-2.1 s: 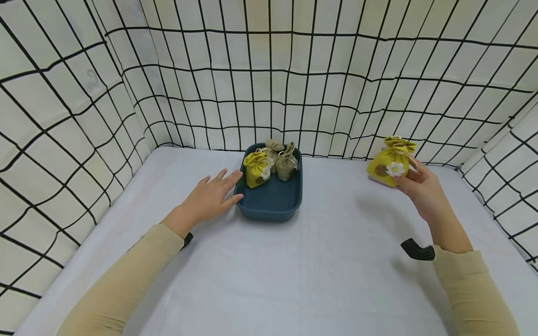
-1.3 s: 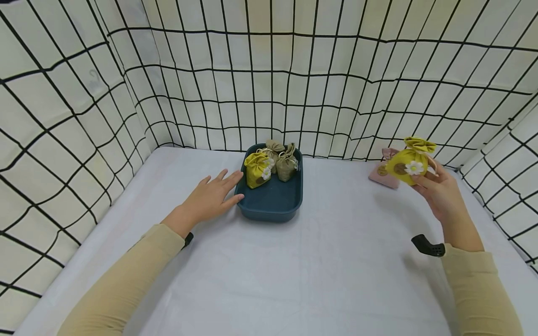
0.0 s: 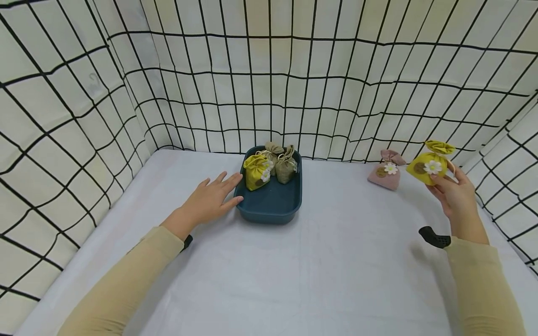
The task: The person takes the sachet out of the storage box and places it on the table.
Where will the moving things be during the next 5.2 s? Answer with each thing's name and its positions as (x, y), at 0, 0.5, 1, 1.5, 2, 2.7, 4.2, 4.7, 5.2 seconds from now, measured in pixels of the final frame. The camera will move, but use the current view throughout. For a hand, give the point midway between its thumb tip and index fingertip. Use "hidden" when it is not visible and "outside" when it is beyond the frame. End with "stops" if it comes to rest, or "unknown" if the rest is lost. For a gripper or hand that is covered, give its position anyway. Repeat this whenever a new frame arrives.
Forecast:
yellow sachet with white flower: (429, 165) (426, 168) (421, 173) (421, 176) (420, 179) (420, 183) stops
right hand: (423, 165) (422, 168) (418, 174) (418, 177) (418, 180) (420, 183) (436, 162) (415, 154) (379, 153)

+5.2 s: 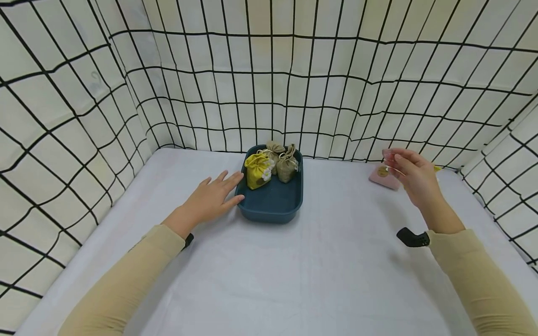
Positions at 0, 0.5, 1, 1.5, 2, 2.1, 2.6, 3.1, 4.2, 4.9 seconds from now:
right hand: (380, 153) (351, 156) (325, 159) (298, 164) (281, 160) (279, 156) (269, 144) (263, 137) (246, 154) (249, 165)

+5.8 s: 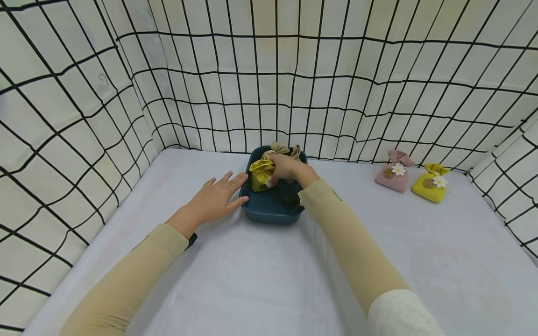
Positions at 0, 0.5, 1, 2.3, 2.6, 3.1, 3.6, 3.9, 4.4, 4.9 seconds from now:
yellow sachet with white flower: (262, 174) (262, 174) (261, 174) (265, 167) (269, 165) (276, 166) (285, 167) (287, 166) (292, 170) (301, 165)
right hand: (256, 171) (255, 171) (254, 169) (258, 161) (260, 162) (268, 163) (278, 163) (280, 162) (285, 164) (294, 161)

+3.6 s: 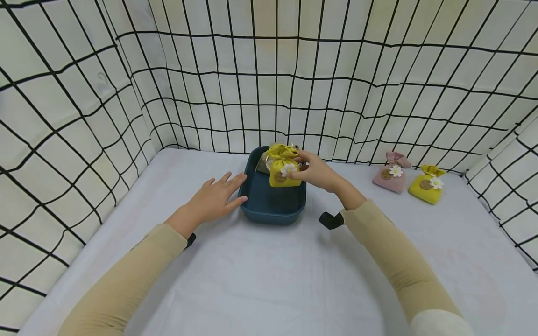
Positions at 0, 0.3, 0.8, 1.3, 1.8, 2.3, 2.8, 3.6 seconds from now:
yellow sachet with white flower: (284, 167) (286, 166) (291, 170) (300, 166) (313, 163) (326, 164) (341, 166) (370, 171)
right hand: (277, 164) (279, 162) (284, 165) (293, 161) (307, 159) (320, 161) (334, 164) (363, 167)

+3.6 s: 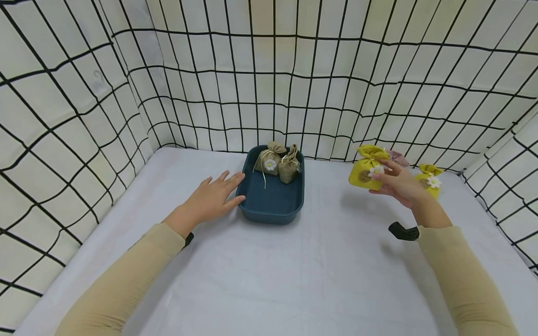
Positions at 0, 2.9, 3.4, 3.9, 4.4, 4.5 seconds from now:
yellow sachet with white flower: (368, 170) (441, 181) (454, 182) (465, 185) (469, 190) (469, 191)
right hand: (361, 166) (437, 182) (446, 182) (457, 184) (463, 191) (464, 193)

